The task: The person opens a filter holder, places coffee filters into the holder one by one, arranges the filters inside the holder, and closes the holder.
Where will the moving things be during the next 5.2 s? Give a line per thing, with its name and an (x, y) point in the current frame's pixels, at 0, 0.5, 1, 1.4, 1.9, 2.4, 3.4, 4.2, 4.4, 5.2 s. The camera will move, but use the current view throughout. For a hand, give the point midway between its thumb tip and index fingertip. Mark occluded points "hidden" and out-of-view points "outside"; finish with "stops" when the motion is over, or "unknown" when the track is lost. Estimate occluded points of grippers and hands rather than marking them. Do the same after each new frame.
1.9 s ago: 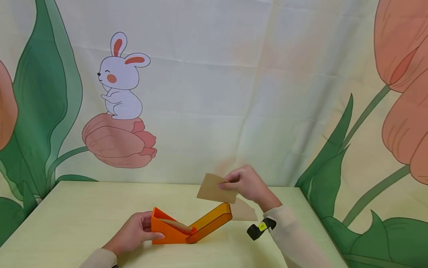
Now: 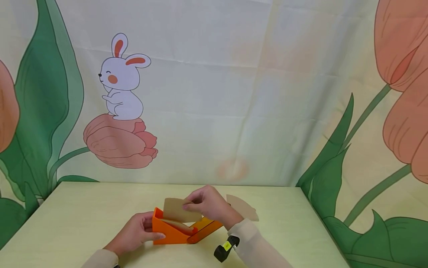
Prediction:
brown paper coffee filter: (179, 211) (174, 214) (173, 217) (171, 218) (170, 219) (170, 220) (169, 221) hidden hidden hidden
right hand: (182, 199) (177, 204) (175, 208) (174, 212) (174, 212) (172, 214) (172, 215) (187, 197) (202, 186) (231, 193)

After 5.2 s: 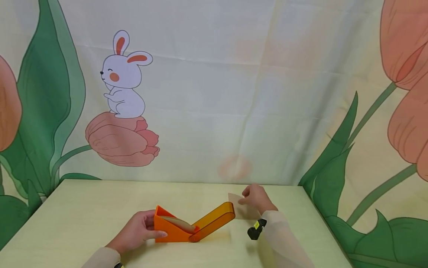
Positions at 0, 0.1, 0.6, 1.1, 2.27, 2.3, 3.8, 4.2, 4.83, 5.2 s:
brown paper coffee filter: (241, 208) (241, 208) (238, 205) (238, 205) (243, 209) (243, 209) (236, 196) (224, 197) (206, 198) (194, 203)
right hand: (233, 191) (233, 192) (233, 195) (233, 197) (236, 197) (236, 197) (231, 184) (221, 181) (202, 185) (194, 190)

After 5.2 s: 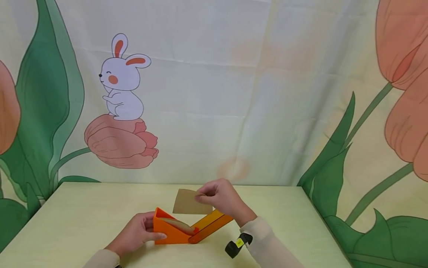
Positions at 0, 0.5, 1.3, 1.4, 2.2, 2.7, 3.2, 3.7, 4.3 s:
brown paper coffee filter: (191, 203) (183, 210) (172, 216) (171, 217) (170, 221) hidden hidden hidden hidden
right hand: (193, 191) (184, 198) (177, 209) (176, 210) (175, 219) (187, 210) (211, 202) (218, 204) (210, 201)

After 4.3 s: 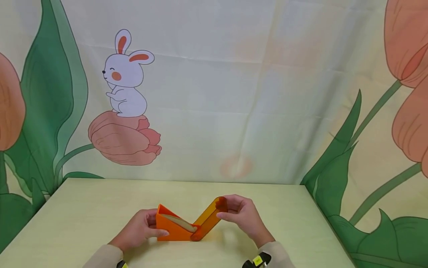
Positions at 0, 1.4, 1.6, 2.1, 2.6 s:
right hand: (212, 198) (167, 203) stops

